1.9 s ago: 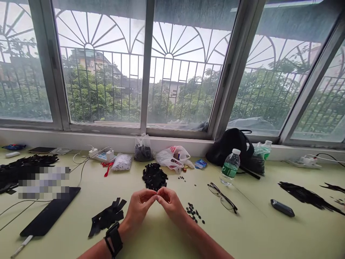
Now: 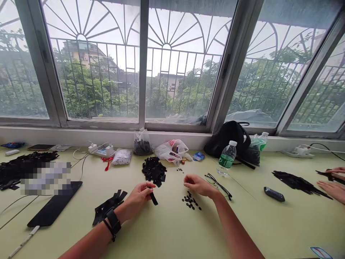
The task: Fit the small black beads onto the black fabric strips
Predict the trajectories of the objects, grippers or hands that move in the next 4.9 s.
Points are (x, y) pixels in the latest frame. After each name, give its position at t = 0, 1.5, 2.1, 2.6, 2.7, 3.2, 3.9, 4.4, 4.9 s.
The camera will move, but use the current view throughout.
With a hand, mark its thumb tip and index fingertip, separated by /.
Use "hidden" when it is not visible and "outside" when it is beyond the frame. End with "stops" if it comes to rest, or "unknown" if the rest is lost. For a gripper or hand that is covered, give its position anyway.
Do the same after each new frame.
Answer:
black fabric strip: (154, 199) (155, 198) (158, 196) (156, 197) (156, 197) (154, 195) (156, 194) (154, 190) (155, 191)
left hand: (156, 188)/(156, 188) (157, 190)/(155, 187) (157, 190)/(157, 188) (157, 190)/(158, 188) (157, 191)/(157, 187) (155, 190)/(155, 186) (155, 190)/(153, 187) (153, 188)/(149, 189) (155, 192)/(149, 188)
right hand: (185, 186)/(186, 187) (155, 188)/(156, 191) (156, 189)/(155, 191) (155, 186)/(154, 191) (156, 187)/(154, 190) (156, 188)/(155, 182) (153, 189)/(155, 185) stops

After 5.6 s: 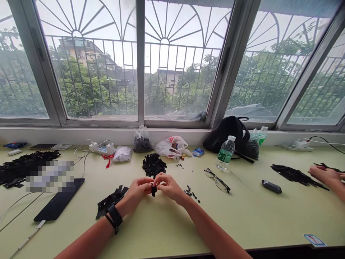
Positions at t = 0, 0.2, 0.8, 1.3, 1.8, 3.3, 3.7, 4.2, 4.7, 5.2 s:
black fabric strip: hidden hidden hidden hidden hidden (143, 185) (145, 187) (146, 189) (147, 183) (151, 185)
left hand: (154, 185)/(156, 182) (153, 181)/(155, 181) (149, 180)/(149, 179) (151, 186)/(153, 188) (132, 180)/(134, 178) (147, 180)/(148, 176) (151, 181)/(150, 182) (151, 184)/(151, 182) (150, 186)/(150, 182) (156, 188)/(154, 185)
right hand: (158, 188)/(153, 188) (155, 184)/(154, 181) (159, 180)/(160, 178) (154, 190)/(153, 187) (159, 179)/(160, 183) (191, 190)/(191, 188) (192, 192)/(191, 190) (180, 182)/(181, 183) (158, 194)/(157, 193) (154, 188)/(155, 189)

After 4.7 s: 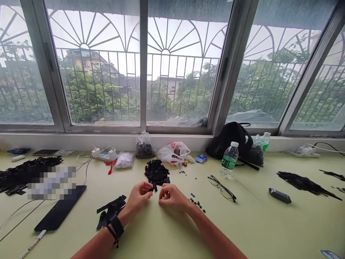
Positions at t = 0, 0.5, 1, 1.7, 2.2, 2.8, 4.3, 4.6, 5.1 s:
black fabric strip: (150, 191) (154, 194) (159, 188) (161, 190) (159, 194) (151, 185) (156, 187) (160, 196) (159, 200)
left hand: (153, 194)/(153, 190) (159, 197)/(158, 193) (159, 194)/(158, 194) (160, 198)/(159, 194) (161, 195)/(161, 197) (153, 185)/(153, 191) (154, 187)/(152, 193) (154, 196)/(153, 202) (152, 200)/(152, 204)
right hand: (161, 203)/(160, 202) (157, 196)/(158, 197) (159, 194)/(158, 190) (158, 195)/(158, 194) (158, 198)/(157, 190) (159, 189)/(160, 197) (161, 186)/(166, 192) (163, 195)/(168, 197) (164, 200)/(167, 201)

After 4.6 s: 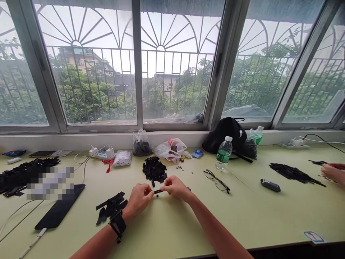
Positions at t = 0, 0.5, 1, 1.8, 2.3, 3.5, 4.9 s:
right hand: (161, 190)/(165, 191) (161, 195)/(165, 195) (161, 193)/(166, 194) (160, 195)/(165, 195) (162, 194)/(166, 195) (162, 194)/(165, 195) (177, 173)/(178, 175)

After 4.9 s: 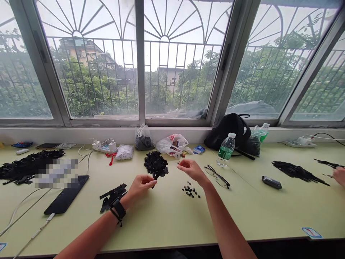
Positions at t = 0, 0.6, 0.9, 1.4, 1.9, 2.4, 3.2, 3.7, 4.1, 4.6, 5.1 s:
black fabric strip: (153, 183) (153, 178) (153, 177) (154, 179) (156, 181) (157, 181) (160, 189) (161, 190) (160, 187) (158, 177) (156, 181)
right hand: (178, 167)/(179, 170) (190, 183)/(189, 182) (188, 182)/(186, 181) (162, 178)/(163, 179) (157, 181)/(158, 182) (157, 182)/(156, 181) (158, 184)/(160, 189) (158, 185)/(160, 189) (158, 184)/(160, 188) (158, 179)/(160, 172) (160, 177)/(157, 174)

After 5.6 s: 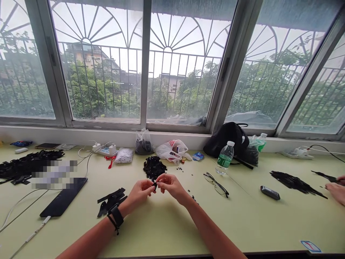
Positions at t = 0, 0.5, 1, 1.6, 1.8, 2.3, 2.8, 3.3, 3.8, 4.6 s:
black fabric strip: hidden hidden hidden hidden hidden hidden hidden (141, 193) (149, 170) (147, 174)
small bunch of black fabric strips: (112, 201) (112, 201) (112, 201) (118, 203) (121, 201) (125, 199) (142, 197) (140, 203) stops
cluster of small black beads: (193, 198) (193, 198) (193, 198) (193, 198) (193, 198) (188, 195) (182, 198) (176, 200) stops
left hand: (158, 187)/(158, 189) (150, 184)/(149, 184) (146, 193)/(148, 188) (125, 201)/(123, 205) (129, 198)/(126, 204) (136, 204)/(139, 184) (151, 193)/(153, 178) (136, 193)/(134, 195) (148, 172)/(151, 169) (149, 171)/(148, 175)
right hand: (157, 184)/(157, 184) (160, 178)/(158, 172) (158, 187)/(158, 190) (158, 189)/(160, 193) (158, 187)/(159, 191) (185, 198)/(183, 184) (167, 193)/(164, 182) (177, 182)/(171, 181) (178, 173)/(171, 180) (172, 195)/(171, 191)

